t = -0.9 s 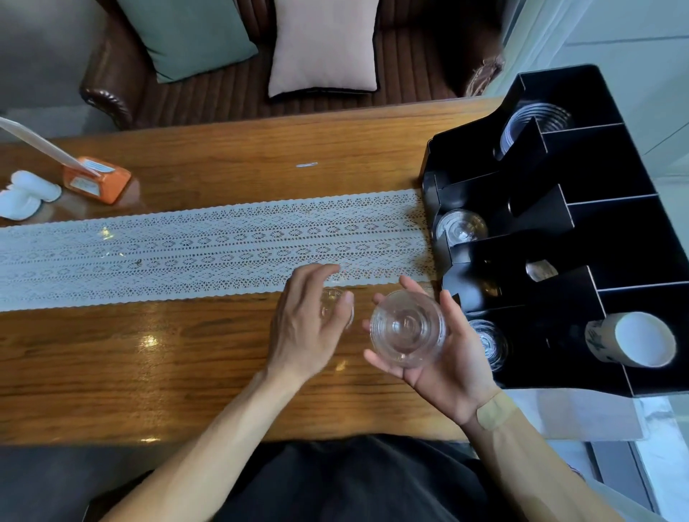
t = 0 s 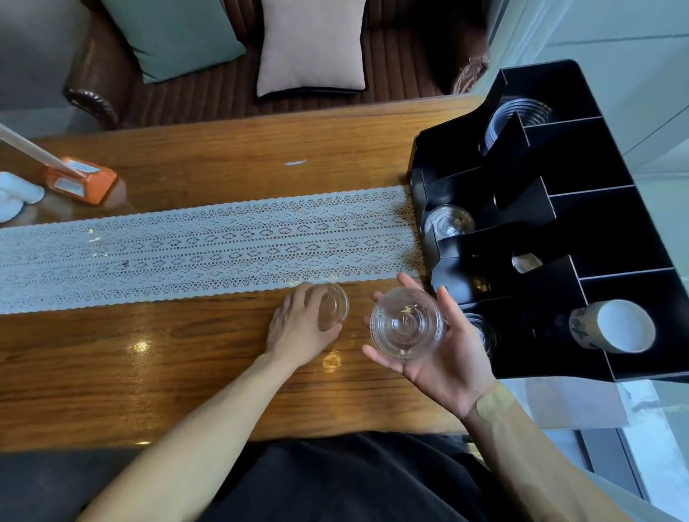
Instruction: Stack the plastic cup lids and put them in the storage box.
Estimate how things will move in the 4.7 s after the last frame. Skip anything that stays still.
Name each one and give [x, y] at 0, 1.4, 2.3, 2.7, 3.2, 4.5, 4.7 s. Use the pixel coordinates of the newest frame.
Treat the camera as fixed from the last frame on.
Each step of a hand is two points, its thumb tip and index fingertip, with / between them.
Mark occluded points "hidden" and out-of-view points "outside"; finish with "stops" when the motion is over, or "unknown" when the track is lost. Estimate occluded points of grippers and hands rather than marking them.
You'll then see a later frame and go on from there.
stack of clear plastic cup lids: [406, 323] [396, 343] [405, 369] [400, 369] [395, 405] [505, 334] [499, 344]
clear plastic cup lid: [328, 306] [386, 343] hidden hidden hidden hidden hidden
left hand: [341, 325]/[323, 286] [401, 386]/[404, 300] [372, 385]/[432, 338] [343, 388]/[409, 341] [391, 468]/[390, 410] [489, 372]/[503, 320] [465, 368]/[493, 327]
right hand: [429, 287]/[394, 276] [411, 298]/[376, 291] [414, 307]/[368, 322] [427, 324]/[383, 314] [432, 362]/[384, 342] [614, 311]/[619, 261] [582, 319]/[584, 263]

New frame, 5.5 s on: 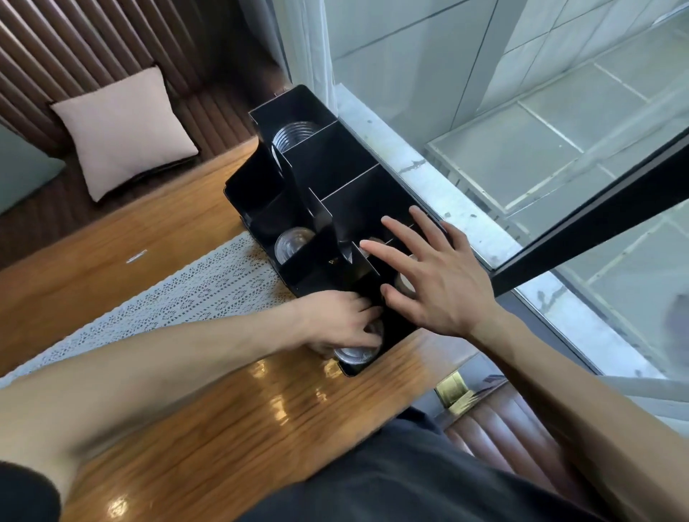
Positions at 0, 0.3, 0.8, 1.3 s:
left hand: [334, 341]/[369, 327] [344, 341]/[372, 328] [340, 346]/[378, 333] [350, 336]/[375, 328]

